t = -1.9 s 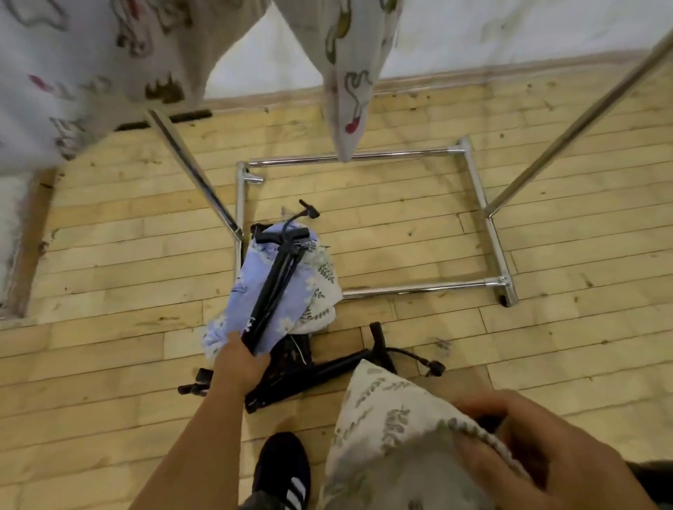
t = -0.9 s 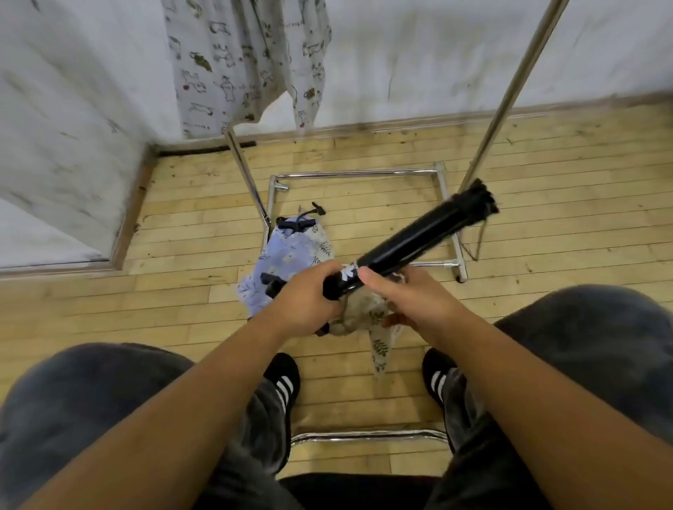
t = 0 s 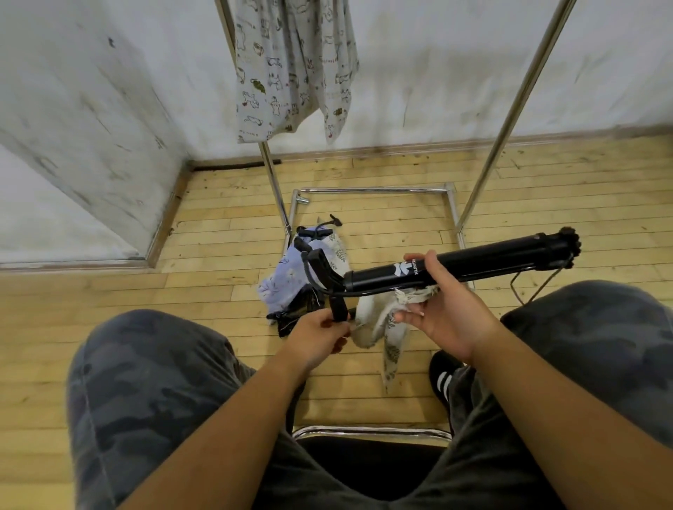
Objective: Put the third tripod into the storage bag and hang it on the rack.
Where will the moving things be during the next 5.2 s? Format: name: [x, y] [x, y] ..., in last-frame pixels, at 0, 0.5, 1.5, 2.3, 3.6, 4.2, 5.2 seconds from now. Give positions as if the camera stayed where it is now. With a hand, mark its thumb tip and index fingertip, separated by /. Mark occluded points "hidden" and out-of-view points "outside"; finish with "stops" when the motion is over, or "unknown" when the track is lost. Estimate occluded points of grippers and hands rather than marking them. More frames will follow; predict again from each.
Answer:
black tripod (pump-like tube with white logo): [447, 269] [444, 264] [399, 298] [354, 298] [362, 290] [352, 315] [383, 346]
white leaf-print drawstring bag: [386, 326] [386, 316] [353, 298] [385, 316] [373, 334] [367, 351] [384, 387]
left hand: [351, 323]/[353, 318] [330, 317]/[348, 318] [335, 311]/[335, 272] [376, 310]/[364, 290] [313, 287]/[330, 297] [347, 296]/[346, 295] [372, 324]/[368, 318]
right hand: [424, 254]/[397, 261] [433, 244]/[401, 258] [394, 324]/[389, 314] [398, 307]/[377, 278] [425, 305]/[414, 292] [399, 292]/[392, 284] [393, 307]/[385, 300]

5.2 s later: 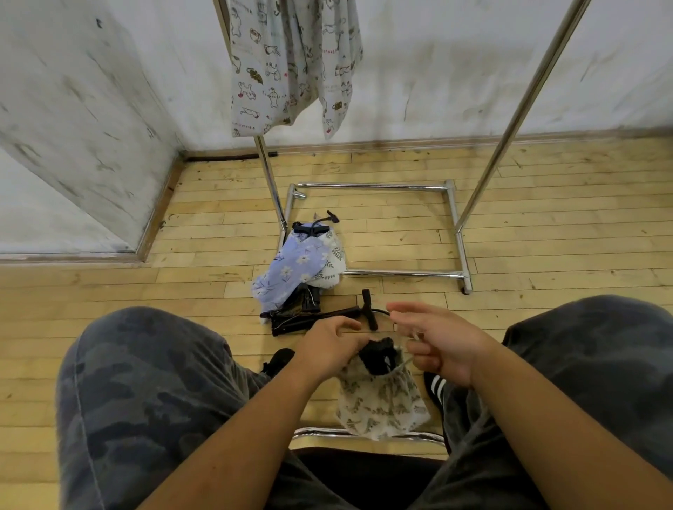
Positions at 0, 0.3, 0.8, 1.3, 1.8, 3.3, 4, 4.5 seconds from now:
black tripod (pump-like tube with white logo): [380, 356] [381, 358] [397, 363] [381, 353] [395, 357] hidden outside outside
white leaf-print drawstring bag: [380, 400] [365, 348] [374, 377] [361, 363] [393, 382] [380, 277] [396, 77] outside
left hand: [368, 332]/[365, 325] [377, 346]/[370, 333] [378, 328]/[381, 311] [363, 315]/[372, 301] [388, 333]/[402, 329] [384, 259]/[375, 219] outside outside
right hand: [391, 317]/[383, 308] [389, 317]/[377, 311] [382, 334]/[381, 324] [377, 353]/[401, 355] [380, 355]/[413, 376] [386, 225]/[355, 235] outside outside

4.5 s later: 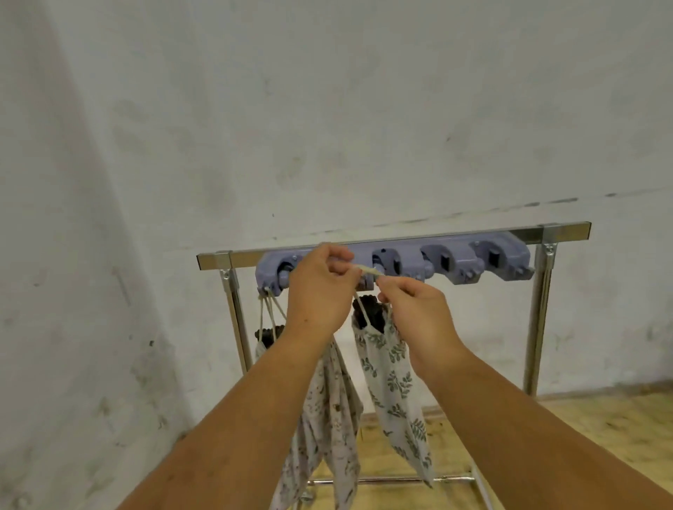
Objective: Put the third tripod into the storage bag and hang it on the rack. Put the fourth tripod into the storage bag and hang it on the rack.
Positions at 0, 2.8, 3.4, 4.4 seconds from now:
white leaf-print drawstring bag: [392, 389] hidden hidden [381, 458]

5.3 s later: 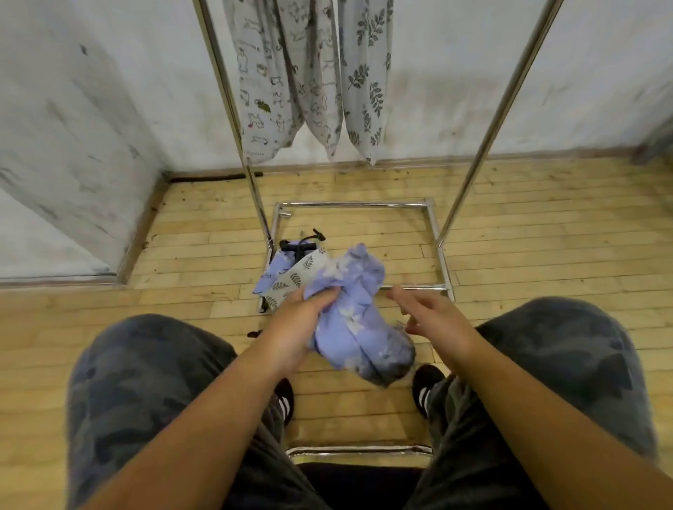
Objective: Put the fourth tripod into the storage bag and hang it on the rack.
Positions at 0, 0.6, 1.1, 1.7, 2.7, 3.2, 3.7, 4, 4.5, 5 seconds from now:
blue floral drawstring bag: [354, 315] [371, 340] [366, 331] [343, 359] [362, 345] [353, 345] [368, 339] [366, 337] [364, 342] [377, 337]
black tripod (pump-like tube with T-handle): [290, 346] [290, 346] [290, 346] [290, 346] [290, 346] [290, 346] [314, 346] [312, 361] [332, 342] [334, 338]
left hand: [341, 288]/[347, 286] [376, 310]/[370, 284] [348, 305]/[353, 312] [349, 303]/[356, 307] [317, 315]/[323, 310] [312, 322]/[314, 323] [318, 333]/[320, 319] [313, 341]/[315, 340] [337, 333]/[330, 327] [363, 296]/[349, 314]
right hand: [393, 281]/[379, 298] [378, 305]/[367, 332] [391, 296]/[385, 334] [370, 329]/[359, 334] [402, 315]/[402, 308] [371, 322]/[373, 328] [377, 325]/[381, 334] [374, 321]/[379, 331] [375, 313]/[381, 323] [374, 348]/[380, 282]

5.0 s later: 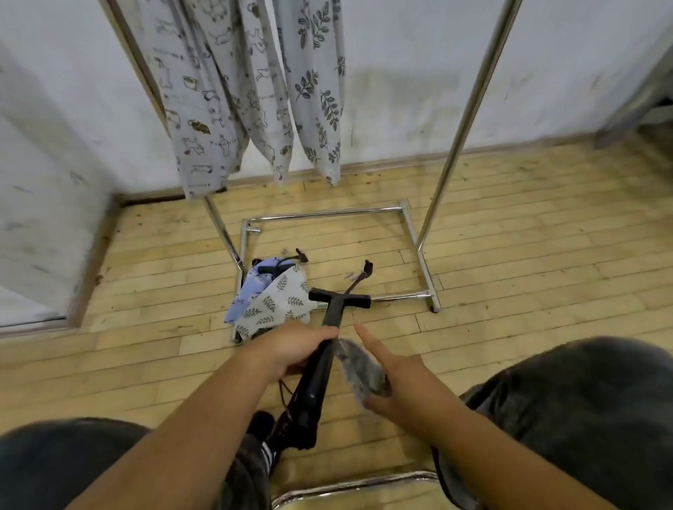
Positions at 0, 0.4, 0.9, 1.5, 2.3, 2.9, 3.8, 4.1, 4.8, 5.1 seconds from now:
blue floral drawstring bag: [362, 371] [357, 442] [361, 407] [332, 403] [316, 399] [349, 408] [349, 409] [364, 415] [364, 406] [370, 410]
black tripod (pump-like tube with T-handle): [316, 373] outside hidden hidden outside outside outside outside outside outside
left hand: [341, 330]/[328, 351] [338, 379]/[347, 376] [324, 379]/[327, 391] [296, 383]/[311, 377] [296, 387]/[304, 345] [318, 402]/[329, 337] [328, 402]/[340, 347] [299, 383]/[322, 347] [288, 376]/[309, 348] [289, 372]/[304, 368]
right hand: [358, 394]/[358, 316] [368, 408]/[367, 379] [397, 357]/[382, 339] [412, 347]/[395, 322] [410, 347]/[384, 341] [417, 363]/[405, 352] [398, 362]/[398, 360] [397, 359]/[394, 354] [396, 363]/[392, 357] [391, 372]/[386, 367]

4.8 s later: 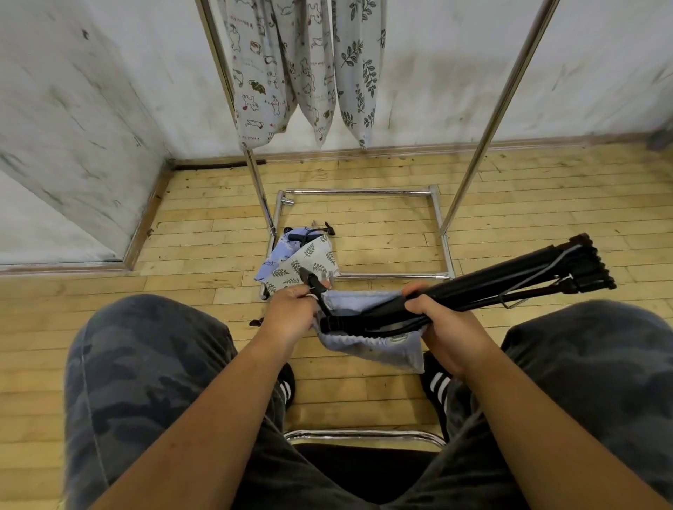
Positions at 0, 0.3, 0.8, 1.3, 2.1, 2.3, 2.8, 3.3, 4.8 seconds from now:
blue floral drawstring bag: [373, 339] [378, 344] [372, 342] [355, 337] [370, 367] [373, 372] [383, 337] [371, 342] [384, 342]
black tripod (pump-like tube with T-handle): [465, 293] [462, 296] [441, 305] [390, 327] [392, 300] [363, 313] [342, 303] [350, 304] [349, 311]
left hand: [311, 312]/[331, 291] [312, 309]/[325, 308] [321, 296]/[335, 284] [327, 285]/[330, 297] [382, 328]/[380, 296] [396, 336]/[395, 310] [367, 322]/[370, 306] [363, 321]/[350, 319] [363, 331]/[353, 308]
right hand: [406, 303]/[402, 295] [400, 311]/[396, 304] [392, 333]/[389, 331] [378, 355]/[382, 347] [371, 332]/[381, 304] [375, 339]/[371, 304] [418, 334]/[415, 346] [396, 333]/[395, 347] [413, 309]/[405, 301]

